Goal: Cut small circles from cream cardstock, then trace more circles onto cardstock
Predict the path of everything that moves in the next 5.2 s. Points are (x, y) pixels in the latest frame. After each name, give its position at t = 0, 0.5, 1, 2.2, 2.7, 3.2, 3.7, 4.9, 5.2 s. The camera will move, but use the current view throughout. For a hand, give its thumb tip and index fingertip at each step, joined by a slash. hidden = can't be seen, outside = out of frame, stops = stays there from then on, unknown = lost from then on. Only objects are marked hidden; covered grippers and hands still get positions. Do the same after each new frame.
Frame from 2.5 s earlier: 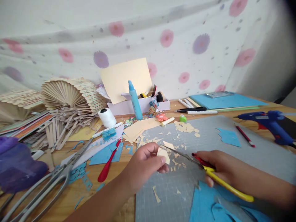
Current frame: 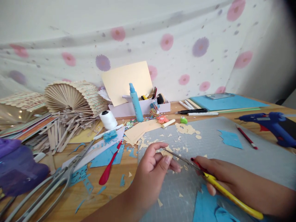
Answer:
scissors with yellow and red handles: (206, 175) (207, 168) (210, 174) (211, 172) (212, 171) (210, 178) (208, 176) stops
left hand: (173, 155)/(167, 148) (168, 154)/(163, 150) (170, 154)/(165, 158) (172, 158)/(169, 165) (168, 153)/(162, 154) (171, 156)/(164, 159) (171, 156)/(163, 161) (170, 156)/(165, 162) (169, 159)/(162, 164)
right hand: (202, 178)/(201, 192) (200, 175)/(202, 178) (207, 185)/(201, 180) (205, 181)/(210, 182) (206, 182)/(202, 175) (213, 187)/(202, 191) (209, 183)/(206, 191) (207, 183)/(203, 189) (204, 184)/(205, 188)

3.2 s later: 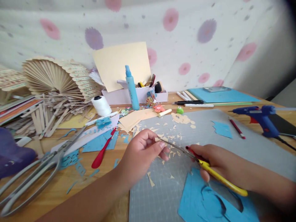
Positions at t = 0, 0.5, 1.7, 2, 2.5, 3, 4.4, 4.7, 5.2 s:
scissors with yellow and red handles: (201, 162) (199, 161) (199, 162) (199, 161) (199, 159) (200, 158) (199, 158) (198, 157) (199, 155)
left hand: (165, 142)/(159, 144) (165, 142)/(157, 147) (165, 142)/(160, 148) (164, 145)/(156, 149) (160, 138)/(157, 141) (162, 139)/(159, 139) (163, 144)/(161, 145) (162, 142)/(160, 142) (161, 140)/(158, 140)
right hand: (202, 170)/(192, 173) (199, 167)/(196, 174) (197, 167)/(193, 172) (194, 168)/(195, 171) unknown

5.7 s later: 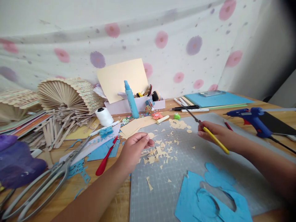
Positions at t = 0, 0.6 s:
left hand: (150, 135)/(151, 140) (179, 118)/(176, 118)
right hand: (195, 133)/(202, 135) (199, 127)/(201, 127)

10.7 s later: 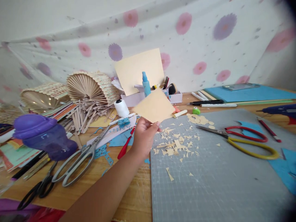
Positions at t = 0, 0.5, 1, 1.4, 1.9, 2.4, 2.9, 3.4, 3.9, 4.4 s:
square cream cardstock sheet: (154, 107) outside (234, 206) outside outside (244, 218) (240, 209) (238, 207) (241, 207) (241, 207)
pile of cream cardstock scraps: (175, 144) (175, 144) (175, 144) (175, 144) (181, 143) (170, 140) (167, 139) (170, 139) (176, 140) (176, 140)
left hand: (161, 122)/(155, 121) (210, 194)/(213, 195) (207, 199)/(205, 180) (173, 155)/(168, 124) (197, 179)/(192, 139) (215, 194)/(207, 156) (215, 193)/(207, 152) (203, 176)/(211, 165) (177, 148)/(167, 154) (172, 115)/(167, 112)

